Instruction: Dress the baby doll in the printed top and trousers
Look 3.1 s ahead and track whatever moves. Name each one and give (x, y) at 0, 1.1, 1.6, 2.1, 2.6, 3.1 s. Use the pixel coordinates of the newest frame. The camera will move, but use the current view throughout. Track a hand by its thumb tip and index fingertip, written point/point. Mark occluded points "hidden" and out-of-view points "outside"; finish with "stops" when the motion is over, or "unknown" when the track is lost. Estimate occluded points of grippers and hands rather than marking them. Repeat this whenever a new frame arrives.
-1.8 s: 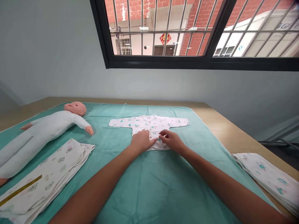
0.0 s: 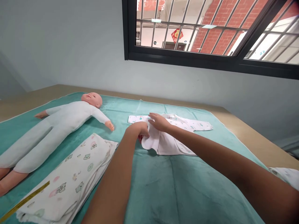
white printed baby top: (167, 138) (176, 137) (176, 136) (172, 137) (176, 135) (183, 136)
left hand: (149, 138)/(146, 137) (168, 141)/(167, 142) (161, 141)/(159, 142) (155, 130)/(153, 132) (169, 130)/(166, 124) (182, 124)/(179, 124)
right hand: (149, 120)/(148, 116) (162, 119)/(156, 120) (159, 120)/(159, 119) (160, 117)/(158, 115) (190, 150)/(188, 152) (191, 148)/(190, 153)

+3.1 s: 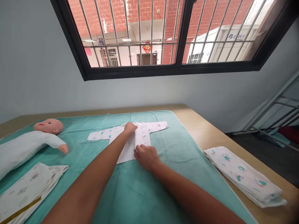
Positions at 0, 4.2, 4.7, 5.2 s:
white printed baby top: (133, 141) (153, 143) stops
baby doll: (16, 151) (52, 135) (122, 125) (133, 124)
left hand: (137, 129)/(137, 130) outside/(32, 160) (103, 140)/(118, 141) (122, 138)/(132, 139)
right hand: (136, 150)/(139, 155) (73, 119)/(67, 115) (136, 115)/(130, 112) (145, 115)/(138, 115)

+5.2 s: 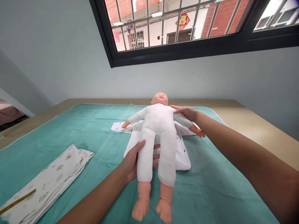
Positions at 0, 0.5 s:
right hand: (178, 115)/(167, 111) (170, 115)/(163, 114)

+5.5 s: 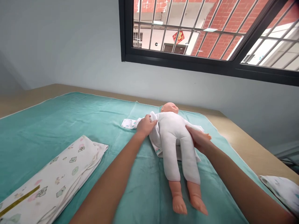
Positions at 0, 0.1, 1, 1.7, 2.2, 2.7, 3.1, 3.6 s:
white printed baby top: (155, 135) (155, 134) (155, 133) (154, 133) (152, 129) (154, 127) (156, 127) (155, 142)
baby doll: hidden (173, 129) hidden (175, 133) (170, 132) stops
left hand: (157, 121)/(153, 118) (158, 122)/(154, 117) (162, 121)/(159, 116) (157, 118)/(160, 112) (144, 126)/(145, 122) unknown

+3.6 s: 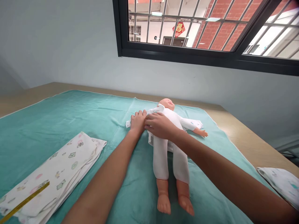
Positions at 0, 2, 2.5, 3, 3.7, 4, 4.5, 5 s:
white printed baby top: (152, 137) (186, 151) (167, 135) (167, 135) (181, 139) (177, 136) (178, 135) (182, 135)
baby doll: (167, 128) (179, 137) (179, 137) (179, 137) (170, 135) (172, 133) (169, 133) (165, 132)
right hand: (149, 124)/(148, 125) (179, 127)/(176, 133) (186, 141)/(183, 142) (198, 124)/(198, 126) (197, 122)/(195, 125) (185, 122)/(186, 124) (188, 119)/(190, 121) (197, 114)/(199, 115)

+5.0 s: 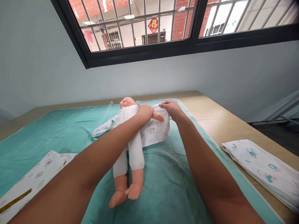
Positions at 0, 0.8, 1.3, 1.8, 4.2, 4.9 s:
white printed baby top: (149, 129) (149, 129) (147, 130) (145, 127) (134, 129) (133, 124)
left hand: (152, 117)/(151, 114) (152, 116)/(144, 109) (151, 116)/(149, 111) (151, 117)/(151, 112) (142, 111)/(142, 110) (134, 106)/(134, 103)
right hand: (159, 107)/(161, 107) (156, 106)/(158, 106) (153, 101)/(155, 103) (153, 100)/(154, 100) (131, 117)/(133, 121) (160, 119)/(157, 118)

